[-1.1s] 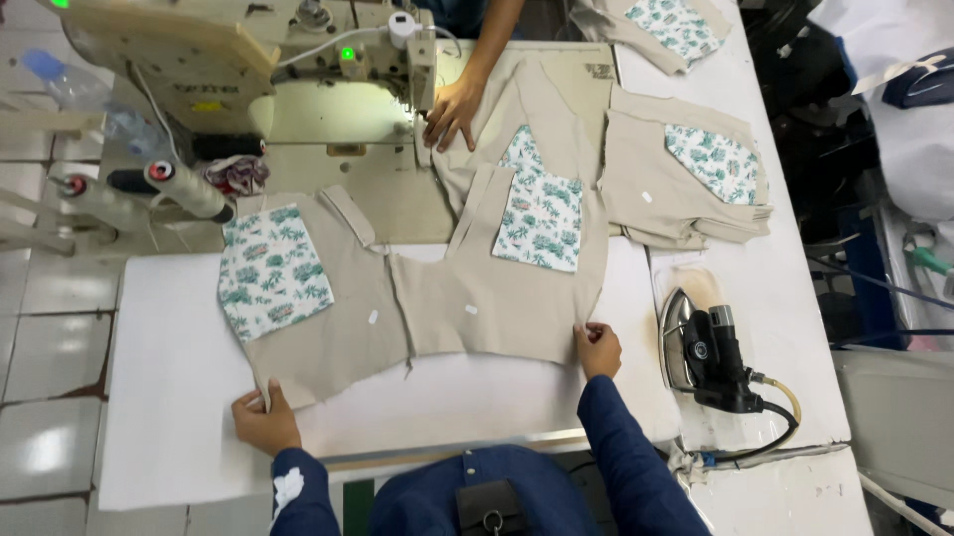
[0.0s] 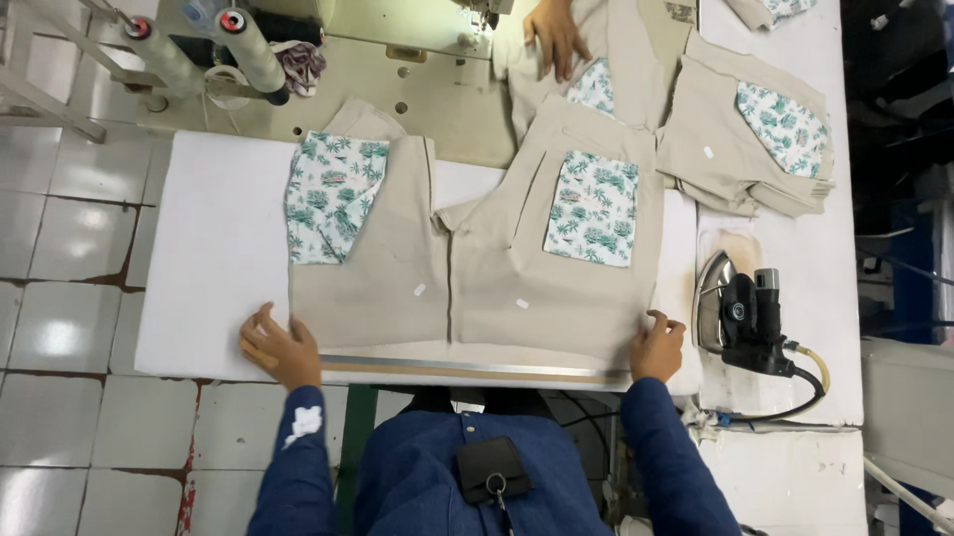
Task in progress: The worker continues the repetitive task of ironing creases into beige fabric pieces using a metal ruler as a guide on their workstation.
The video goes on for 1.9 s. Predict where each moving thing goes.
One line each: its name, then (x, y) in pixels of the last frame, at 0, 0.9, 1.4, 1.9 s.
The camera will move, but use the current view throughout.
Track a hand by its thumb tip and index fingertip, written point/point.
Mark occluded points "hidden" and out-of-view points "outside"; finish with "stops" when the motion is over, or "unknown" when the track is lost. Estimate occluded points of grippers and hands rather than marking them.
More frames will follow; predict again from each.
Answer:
long metal ruler: (474, 369) (464, 330) (467, 321) (454, 323)
left hand: (302, 320)/(284, 311) (437, 335)/(423, 324) (533, 361)/(534, 346) (605, 366)/(600, 362)
right hand: (633, 335)/(638, 323) (532, 345)/(533, 340) (620, 365)/(623, 354) (615, 374)/(617, 355)

